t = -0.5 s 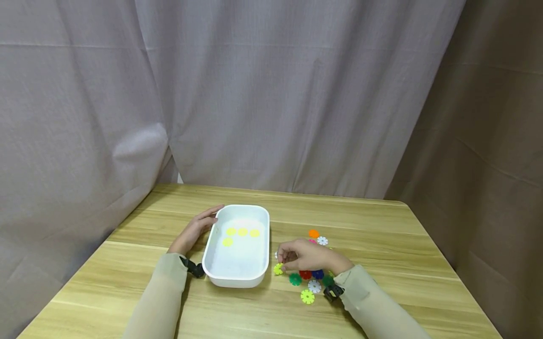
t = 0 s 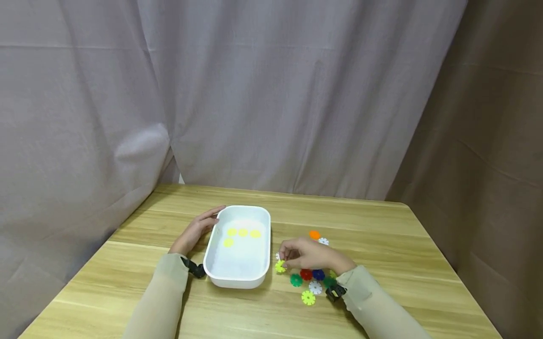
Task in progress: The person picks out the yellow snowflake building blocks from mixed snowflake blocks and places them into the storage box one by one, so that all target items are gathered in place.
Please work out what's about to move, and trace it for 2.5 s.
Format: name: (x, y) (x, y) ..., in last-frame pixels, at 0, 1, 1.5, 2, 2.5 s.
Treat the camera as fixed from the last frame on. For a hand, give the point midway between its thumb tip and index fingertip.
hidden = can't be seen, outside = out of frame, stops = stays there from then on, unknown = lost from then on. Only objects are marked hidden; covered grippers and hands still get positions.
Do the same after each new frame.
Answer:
yellow snowflake block: (280, 266) (259, 234) (246, 246) stops
right hand: (291, 263) (270, 232) (255, 240) (251, 238) (250, 238)

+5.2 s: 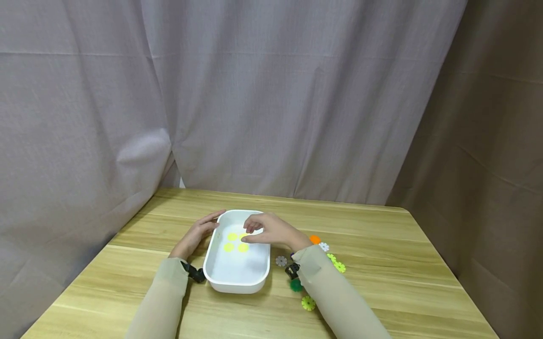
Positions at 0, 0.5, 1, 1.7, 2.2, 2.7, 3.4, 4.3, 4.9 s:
yellow snowflake block: (332, 258) (332, 258) (332, 258) (332, 258) (329, 257) (330, 256) (329, 255) (328, 253) (305, 239)
right hand: (252, 235) (264, 233) (289, 234) (341, 253) (339, 256) (339, 255) (337, 253) (336, 250) (313, 236)

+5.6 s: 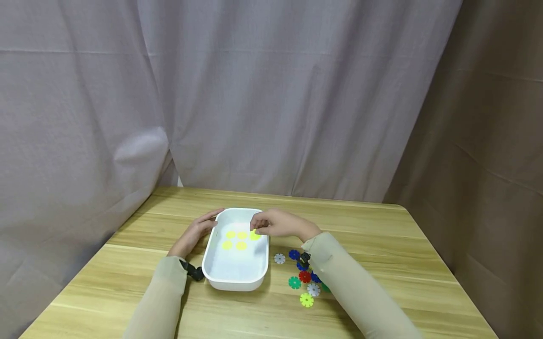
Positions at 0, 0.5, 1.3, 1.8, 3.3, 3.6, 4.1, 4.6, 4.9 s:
right hand: (263, 231) (262, 241) (259, 235) (255, 234) (254, 240) (262, 240) (289, 244) (316, 256) (321, 262)

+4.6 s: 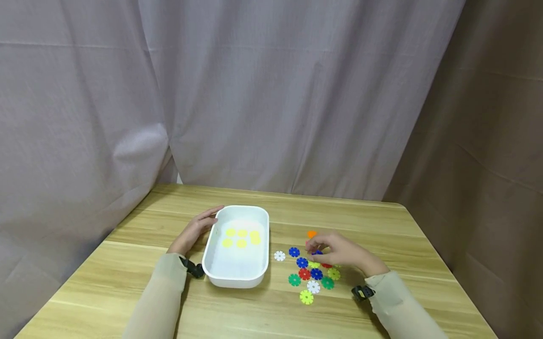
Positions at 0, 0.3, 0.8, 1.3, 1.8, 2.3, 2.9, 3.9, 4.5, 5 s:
yellow snowflake block: (313, 264) (313, 264) (314, 264) (314, 264) (314, 261) (312, 258) (294, 248) (230, 247) (225, 250) (223, 255)
right hand: (316, 254) (321, 260) (322, 263) (324, 262) (322, 259) (320, 255) (302, 244) (241, 244) (236, 247) (232, 250)

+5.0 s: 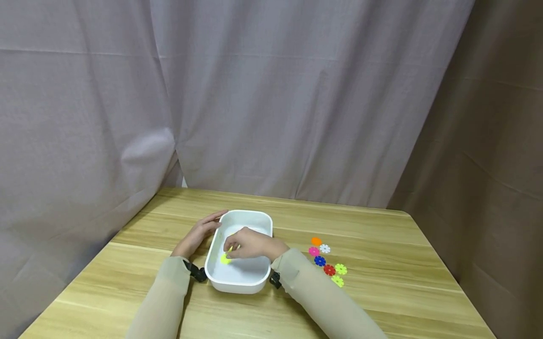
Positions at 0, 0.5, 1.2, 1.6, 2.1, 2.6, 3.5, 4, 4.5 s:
right hand: (236, 254) (238, 250) (245, 250) (251, 247) (261, 244) (286, 242) (350, 264) stops

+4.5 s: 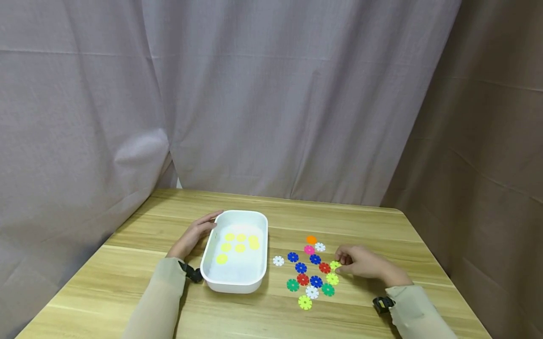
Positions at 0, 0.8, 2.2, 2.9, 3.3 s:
yellow snowflake block: (335, 266) (335, 266) (328, 261) (304, 254) (274, 247)
right hand: (344, 265) (344, 265) (336, 258) (312, 251) (282, 244)

